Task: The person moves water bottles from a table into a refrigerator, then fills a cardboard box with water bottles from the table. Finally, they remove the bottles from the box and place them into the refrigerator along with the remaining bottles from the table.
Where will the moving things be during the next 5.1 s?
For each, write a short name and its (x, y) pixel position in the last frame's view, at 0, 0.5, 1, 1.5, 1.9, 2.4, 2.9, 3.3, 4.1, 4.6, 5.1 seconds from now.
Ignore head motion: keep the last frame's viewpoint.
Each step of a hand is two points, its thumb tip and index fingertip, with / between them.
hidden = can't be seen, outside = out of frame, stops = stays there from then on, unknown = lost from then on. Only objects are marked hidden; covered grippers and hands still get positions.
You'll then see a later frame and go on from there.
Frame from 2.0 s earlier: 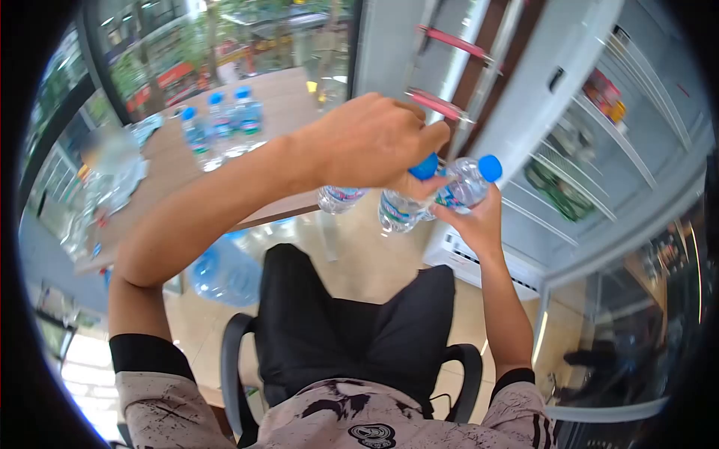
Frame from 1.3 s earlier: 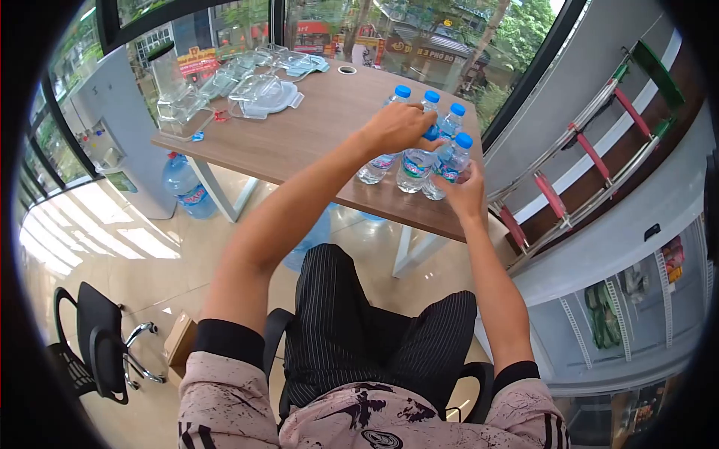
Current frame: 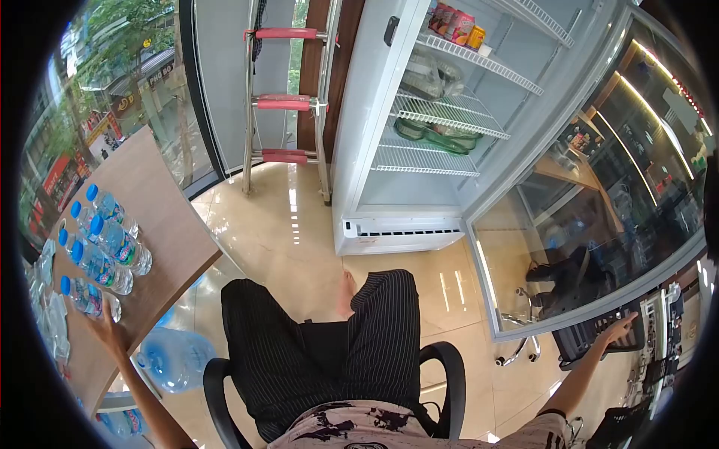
glass refrigerator door: (590, 196) (603, 196) (562, 207) (477, 136) (450, 149) (426, 160) (430, 185) stops
left hand: (94, 297)/(72, 296) (111, 307)/(91, 301) (111, 303)/(77, 302) (117, 301)/(83, 300) (123, 301)/(83, 299) (125, 305)/(78, 304) (118, 309)/(72, 315) (98, 314)/(74, 323) (236, 440)/(214, 442) outside outside
right hand: (631, 309)/(634, 316) (620, 316)/(602, 294) (535, 279)/(564, 273) (402, 153)/(456, 135) (377, 105)/(415, 90) (378, 100)/(409, 88) (378, 145)/(419, 117) (347, 298)/(373, 233) (358, 301)/(372, 289) (290, 303)/(295, 283) (246, 315)/(244, 296)

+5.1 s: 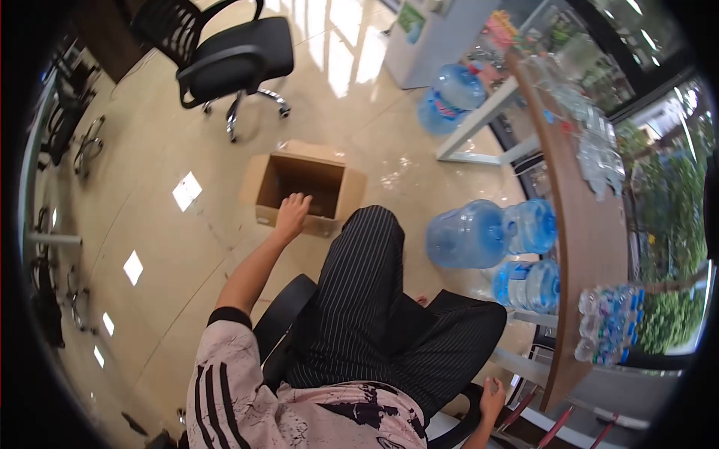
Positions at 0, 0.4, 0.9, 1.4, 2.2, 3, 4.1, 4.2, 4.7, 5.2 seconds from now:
open cardboard box: (302, 191) (304, 184) (405, 118) (567, 326) (552, 381) (544, 387) (541, 392) (540, 391) (544, 380) (543, 358)
left hand: (301, 221)/(308, 202) (302, 215)/(302, 212) (394, 169)/(408, 155) (495, 370)/(510, 372) (474, 418)/(490, 417) (475, 405)/(484, 418) (581, 301)/(576, 297) (578, 301)/(575, 297) (568, 283)/(568, 289) (573, 275)/(570, 274)
right hand: (488, 380)/(494, 380) (490, 375)/(497, 376) (490, 387)/(499, 388) (563, 426)/(592, 415) (541, 414)/(572, 413) (563, 416)/(629, 382) (526, 418)/(553, 392) (523, 417)/(549, 389) (526, 427)/(542, 384) (514, 418)/(520, 366)

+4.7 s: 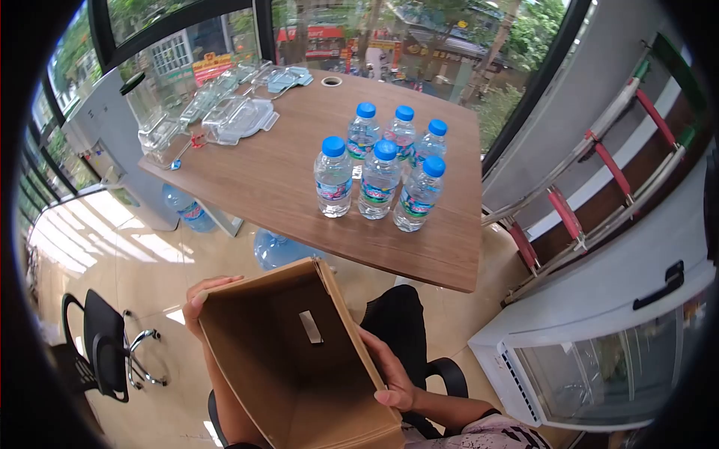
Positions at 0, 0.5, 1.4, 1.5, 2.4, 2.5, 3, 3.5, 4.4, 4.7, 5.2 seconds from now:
small water bottle with blue cap: (419, 195) (419, 195) (419, 195) (420, 194) (452, 243) (468, 247) outside outside hidden hidden hidden
open cardboard box: (298, 359) (272, 347) (320, 403) (329, 398) (366, 414) (364, 415) (317, 429) (275, 430) (322, 422) (355, 422) (389, 424)
left hand: (191, 299)/(222, 283) (169, 307)/(195, 287) (226, 330)/(262, 310) (246, 325)/(279, 307) (293, 331)/(322, 315) (283, 334)/(311, 318) (217, 363)/(233, 347) (175, 382)/(180, 366) (221, 359)/(235, 340) (271, 349)/(288, 334) (324, 357)/(343, 338)
right hand: (377, 393)/(359, 332) (372, 386)/(331, 336) (419, 218)/(455, 198) (409, 218)/(449, 193) (430, 259)/(448, 233) (444, 263)/(463, 237) outside/(518, 370) outside/(300, 434) (363, 369)/(349, 356) (390, 365)/(386, 350) (389, 368)/(386, 353)

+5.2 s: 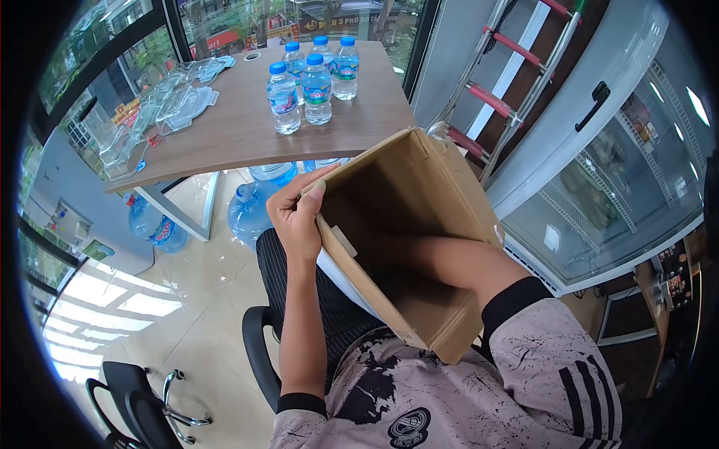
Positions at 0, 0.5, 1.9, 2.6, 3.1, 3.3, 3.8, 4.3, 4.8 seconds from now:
small water bottle with blue cap: hidden hidden (302, 287) (349, 229) (316, 272) (303, 305) (294, 352) (305, 336) hidden
small water bottle with blue cap: (317, 90) (317, 90) (317, 90) (317, 90) (315, 90) (316, 91) (304, 101) (284, 237) (362, 275)
open cardboard box: (404, 241) (360, 260) (281, 272) (358, 219) (323, 262) (301, 285) (277, 325) (296, 303) (357, 267)
left hand: (320, 188)/(329, 166) (239, 243)/(248, 215) (173, 253)/(200, 228) (264, 178)/(296, 164) (210, 250)/(234, 218) (186, 294)/(202, 255) (171, 356)/(175, 322) (177, 313)/(187, 283) (247, 210)/(267, 192)
right hand: (392, 269)/(383, 259) (352, 291)/(335, 284) (320, 237)/(299, 197) (345, 110)/(355, 99) (301, 106)/(326, 82) (306, 104)/(328, 80) (305, 118)/(308, 82) (323, 258)/(267, 196) (391, 285)/(342, 256)

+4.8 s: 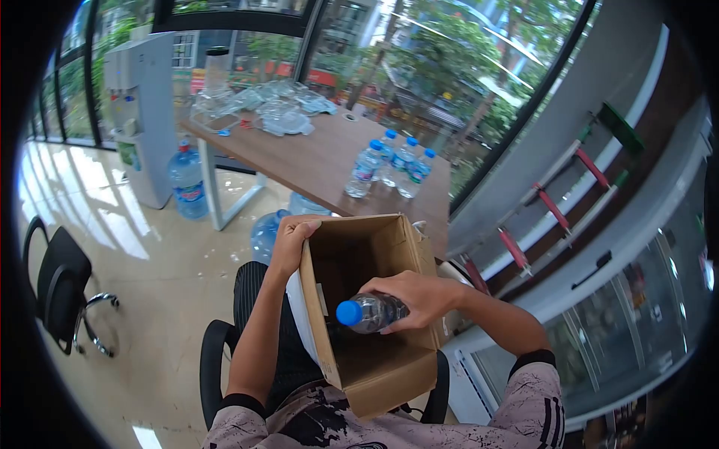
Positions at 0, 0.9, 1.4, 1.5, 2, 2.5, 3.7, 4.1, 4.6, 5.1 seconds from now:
small water bottle with blue cap: (373, 312) hidden hidden hidden (273, 341) (312, 309) hidden hidden hidden hidden
small water bottle with blue cap: (364, 169) (364, 169) (364, 169) (364, 169) (364, 168) (364, 167) (383, 313) hidden hidden hidden
open cardboard box: (365, 311) (389, 315) (331, 312) (320, 318) (296, 325) (331, 302) (396, 327) (377, 330) (343, 312) (301, 317)
left hand: (315, 225)/(332, 224) (373, 240)/(384, 234) (271, 248)/(284, 236) (248, 257)/(261, 243) (194, 295)/(208, 273) (245, 249)/(264, 237) (361, 242)/(378, 240) (325, 253)/(341, 245) (252, 267)/(269, 248) (185, 294)/(207, 271)

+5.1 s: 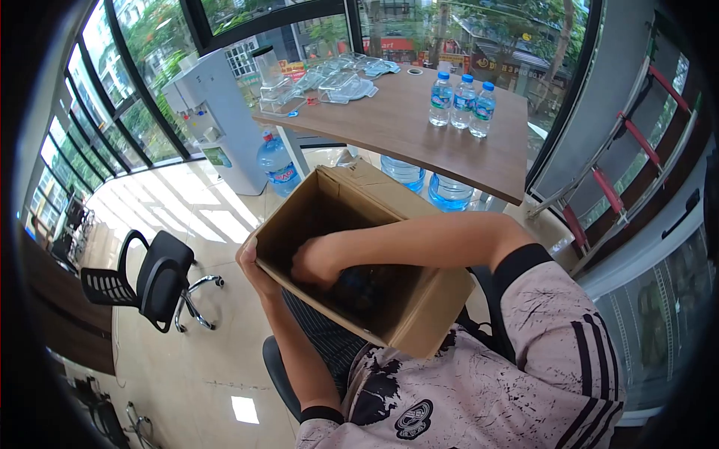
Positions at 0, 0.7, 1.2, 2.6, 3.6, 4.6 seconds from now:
small water bottle with blue cap: hidden (395, 265) (427, 264) (341, 257) (411, 245) (434, 243)
small water bottle with blue cap: hidden (388, 247) (431, 246) (330, 244) (409, 227) (434, 227)
small water bottle with blue cap: hidden (381, 231) (434, 232) (321, 235) (406, 215) (431, 214)
open cardboard box: (357, 260) (403, 246) (446, 254) (334, 252) (418, 237) (450, 238)
left hand: (248, 244)/(271, 225) (321, 192)/(349, 183) (407, 164)/(434, 171) (247, 227)/(274, 214) (355, 170)/(383, 172) (397, 164)/(421, 169)
right hand: (326, 282)/(316, 274) (417, 183)/(403, 149) (497, 207)/(501, 169) (336, 191)/(320, 161) (449, 184)/(445, 149) (486, 132)/(509, 122)

